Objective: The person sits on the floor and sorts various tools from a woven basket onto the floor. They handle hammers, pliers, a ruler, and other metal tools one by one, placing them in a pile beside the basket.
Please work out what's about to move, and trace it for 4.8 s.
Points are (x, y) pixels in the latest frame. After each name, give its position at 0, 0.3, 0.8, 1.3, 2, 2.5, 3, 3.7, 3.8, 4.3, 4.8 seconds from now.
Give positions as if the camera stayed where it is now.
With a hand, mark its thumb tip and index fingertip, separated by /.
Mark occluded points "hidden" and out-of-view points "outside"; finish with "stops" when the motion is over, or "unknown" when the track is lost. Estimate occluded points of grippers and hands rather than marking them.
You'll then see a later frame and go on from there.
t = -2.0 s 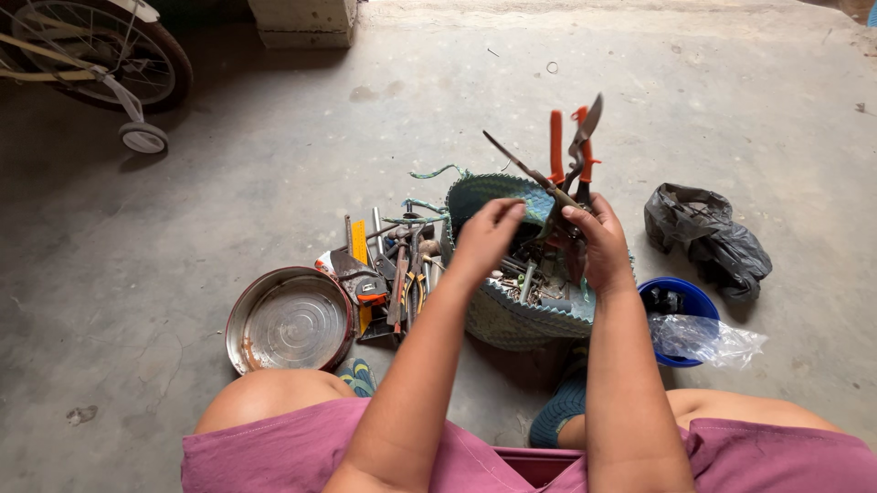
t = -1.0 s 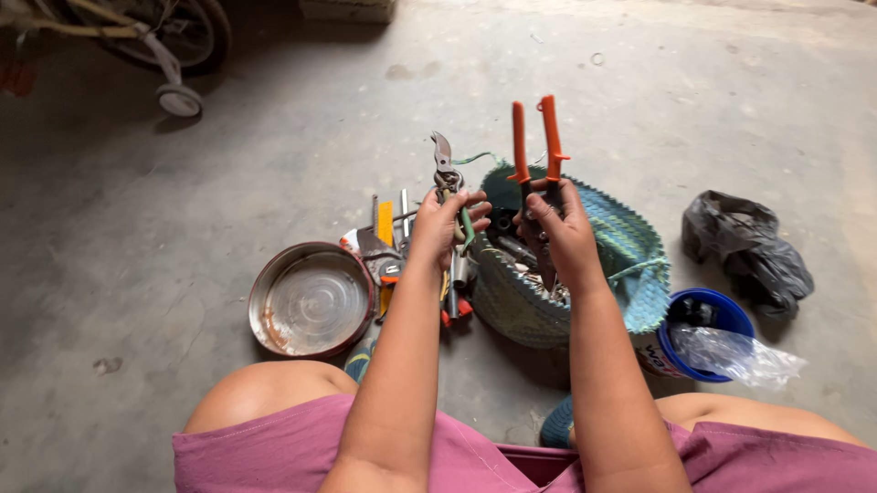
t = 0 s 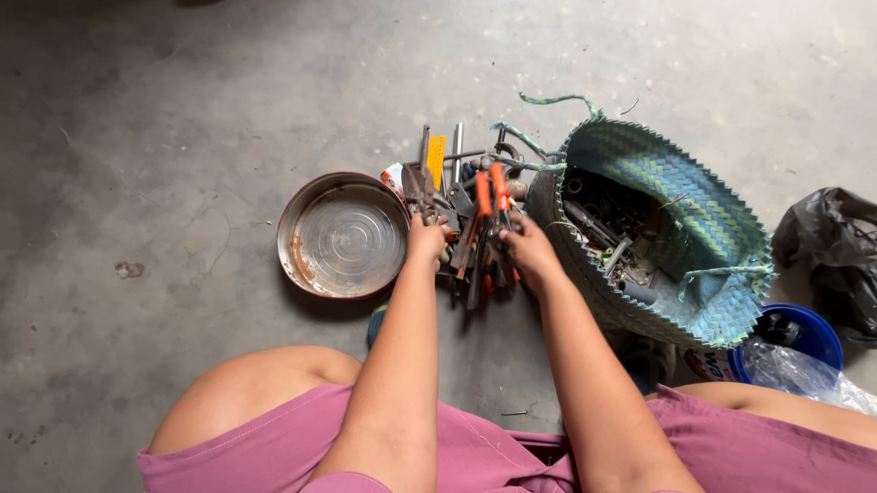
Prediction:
green-handled pruning shears: (425, 208) (472, 233) (477, 221) (454, 245) stops
left hand: (444, 231)/(437, 214) (476, 254)/(468, 213) (485, 257)/(478, 222) (512, 273)/(512, 235) (527, 246)/(523, 217) (727, 320)/(759, 297) (754, 339)/(783, 319) (614, 265)/(620, 240) (610, 255)/(613, 228) (566, 196)/(565, 164) (529, 248)/(521, 249)
right hand: (501, 233)/(501, 218) (515, 241)/(512, 229) (520, 339)/(524, 332) (500, 422)/(500, 413) (531, 346)/(534, 333) (836, 408)/(844, 408) (860, 457)/(868, 486) (787, 308)/(789, 305) (724, 293)/(727, 288) (612, 243)/(613, 238) (565, 262)/(578, 231)

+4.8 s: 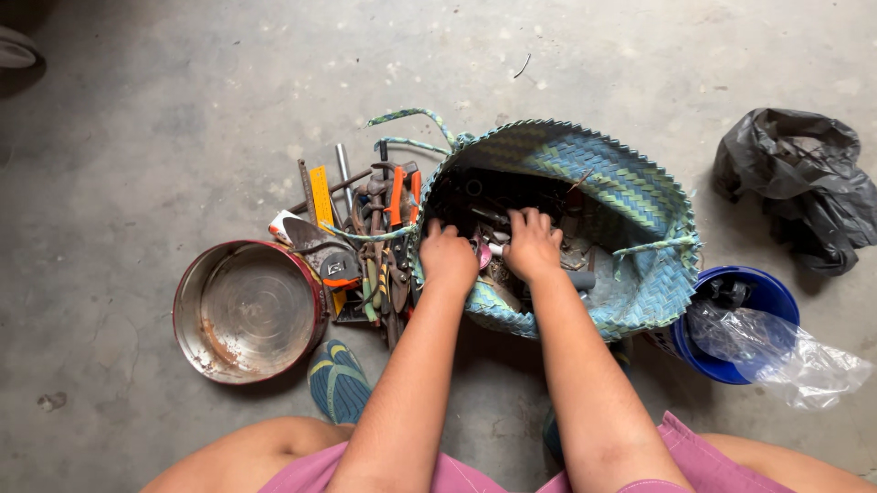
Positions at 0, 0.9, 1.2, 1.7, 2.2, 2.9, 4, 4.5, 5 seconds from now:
long rusty pincers: (491, 216) (498, 216) (504, 160) (342, 210) (346, 228) (384, 244) (368, 274) (368, 274) hidden
left hand: (464, 249)/(458, 250) (470, 253)/(476, 239) (504, 212)/(480, 177) (371, 187)/(375, 179) (362, 220)/(358, 211) (404, 250)/(378, 229) (439, 250)/(459, 200) (435, 248)/(469, 216) (406, 269)/(456, 235)
right hand: (508, 249)/(512, 211) (519, 237)/(528, 227) (521, 201)/(526, 187) (402, 279)/(387, 209) (427, 248)/(428, 197) (532, 207)/(533, 181) (497, 283)/(498, 287) (494, 295)/(499, 287) (486, 305)/(505, 289)

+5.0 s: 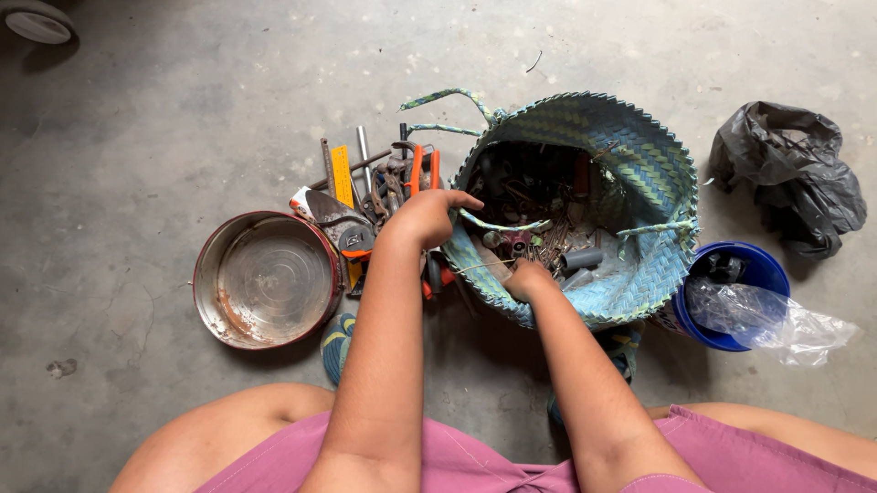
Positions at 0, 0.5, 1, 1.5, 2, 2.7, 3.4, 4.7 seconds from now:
blue-green woven basket: (573, 212) (575, 213) (579, 205) (579, 205) (579, 205) (579, 205) (574, 193) (590, 247)
rectangular sharpening stone: (493, 263) (514, 242) (577, 108) (401, 148) (409, 209) (387, 226) stops
thin yellowish wire: hidden (505, 238) (558, 155) (532, 118) (556, 128) (538, 242) stops
left hand: (430, 234)/(479, 206) (425, 230)/(468, 193) (483, 159)/(476, 110) (398, 145)/(388, 153) (412, 222)/(394, 217) (498, 173)/(451, 126) (500, 159)/(454, 126) (501, 161)/(503, 142)
right hand: (498, 286)/(517, 272) (523, 243)/(525, 243) (597, 148)/(582, 132) (529, 143)/(517, 124) (552, 154)/(547, 144) (504, 259)/(506, 251) (582, 160)/(655, 107) (622, 132)/(648, 131)

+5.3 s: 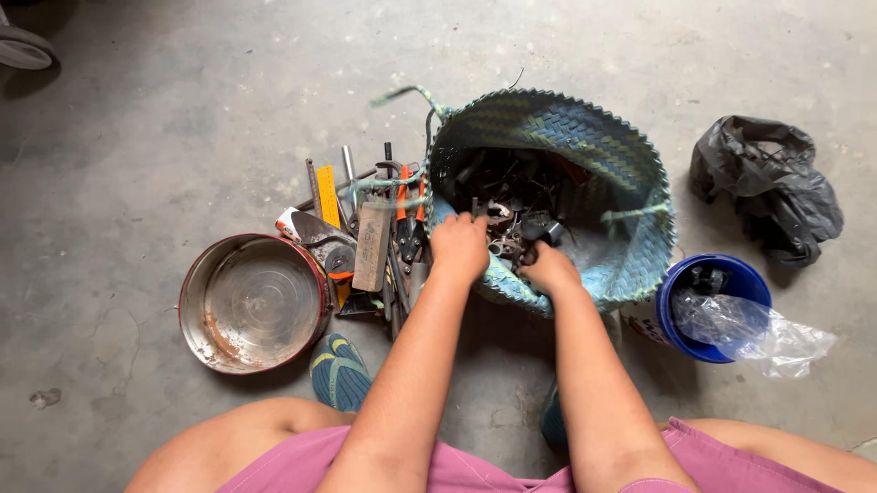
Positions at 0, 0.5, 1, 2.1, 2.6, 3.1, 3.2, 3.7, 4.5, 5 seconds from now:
blue-green woven basket: (548, 205) (560, 223) stops
thin yellowish wire: (516, 245) (516, 245) (516, 245) (516, 245) (516, 245) (516, 245) (516, 245) (521, 221) (587, 296) (679, 280)
reddish valve with grey pipe piece: (508, 217) (508, 217) (508, 217) (508, 217) (511, 237) (514, 254) (516, 252) (511, 225) (552, 238) (510, 234)
grey plastic pipe fittings: (541, 236) hidden hidden (544, 244) (551, 273) (543, 269) (543, 273) (573, 228) (663, 286) outside
left hand: (478, 239)/(482, 218) (475, 271)/(480, 260) (480, 291)/(470, 284) (485, 273)/(484, 256) (491, 271)/(490, 258) (500, 290)/(489, 255) (503, 288)/(489, 252) (511, 241)/(487, 226) (480, 189)/(510, 188) (468, 201)/(475, 198)
right hand: (521, 271)/(534, 260) (523, 268)/(567, 220) (523, 298)/(550, 261) (528, 258)/(552, 237) (550, 269)/(562, 263) (536, 298)/(558, 272) (539, 299)/(559, 273) (560, 232)/(565, 239) (652, 232)/(620, 230) outside/(823, 199)

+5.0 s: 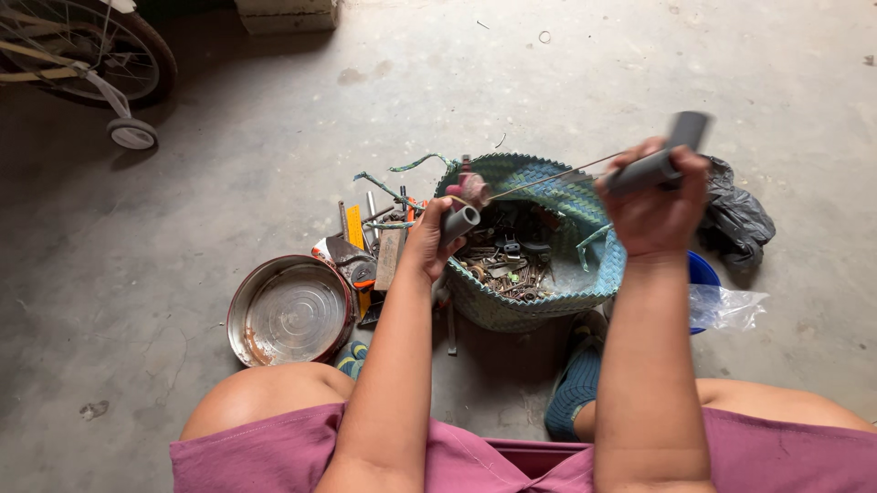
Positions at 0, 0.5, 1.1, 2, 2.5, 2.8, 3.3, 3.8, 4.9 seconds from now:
thin yellowish wire: (548, 178) (525, 193) (401, 207) hidden hidden hidden hidden hidden hidden
reddish valve with grey pipe piece: (467, 194) (446, 183) (361, 192) (407, 259) (403, 254) (397, 252) (388, 250) stops
grey plastic pipe fittings: (662, 156) (600, 165) (450, 196) (434, 256) (426, 255) (420, 260) (409, 270) stops
dark round metal flange: hidden hidden hidden (524, 238) (524, 238) hidden hidden hidden (501, 263)
left hand: (446, 198)/(453, 203) (421, 181)/(439, 187) (346, 191)/(352, 194) (405, 267)/(389, 259) (419, 267)/(406, 256) (420, 228)/(414, 227) (484, 225)/(490, 217) (465, 285)/(460, 282) (464, 277)/(466, 270)
right hand: (679, 154)/(650, 153) (587, 163)/(588, 158) (455, 193)/(452, 188) (431, 279)/(442, 251) (423, 264)/(429, 248) (485, 209)/(484, 201) (521, 236)/(524, 229) (498, 260)/(506, 225) (485, 271)/(502, 257)

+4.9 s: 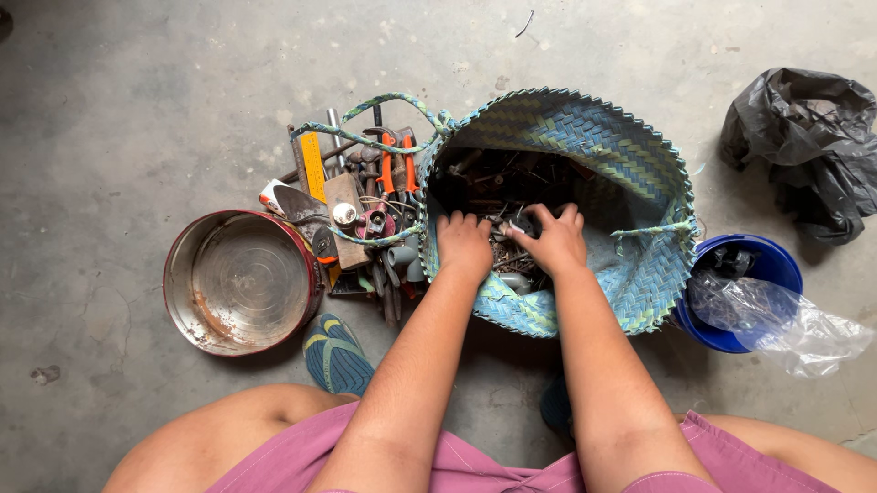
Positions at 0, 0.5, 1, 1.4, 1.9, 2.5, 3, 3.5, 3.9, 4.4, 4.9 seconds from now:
flat metal hinge: hidden hidden (488, 218) (496, 191) (393, 201) (369, 224) (370, 232) (364, 230) (345, 237) (329, 260) (329, 260)
dark round metal flange: (526, 223) (537, 221) (561, 176) (553, 182) (460, 214) (398, 227) (395, 244) (386, 276) (386, 276) hidden hidden
small metal latch bracket: hidden hidden (605, 197) (605, 215) (507, 246) (420, 246) (429, 245) (416, 262) (417, 260) (403, 248) (398, 235)
left hand: (479, 240)/(481, 227) (479, 241)/(482, 233) (485, 221)/(480, 214) (474, 184)/(478, 179) (368, 188)/(378, 181) (375, 224)/(365, 208) (381, 237)/(356, 227) (378, 238)/(343, 236) (366, 229)/(323, 228) (412, 246)/(402, 230) (400, 233)/(382, 220)
right hand: (506, 236)/(528, 215) (514, 226)/(536, 208) (625, 192)/(588, 188) (629, 196)/(590, 192) (545, 207)/(511, 207) (423, 238)/(411, 231) (435, 234)/(426, 226) (447, 259)/(413, 241) (449, 259)/(416, 230) (431, 253)/(421, 210) (463, 230)/(431, 205)

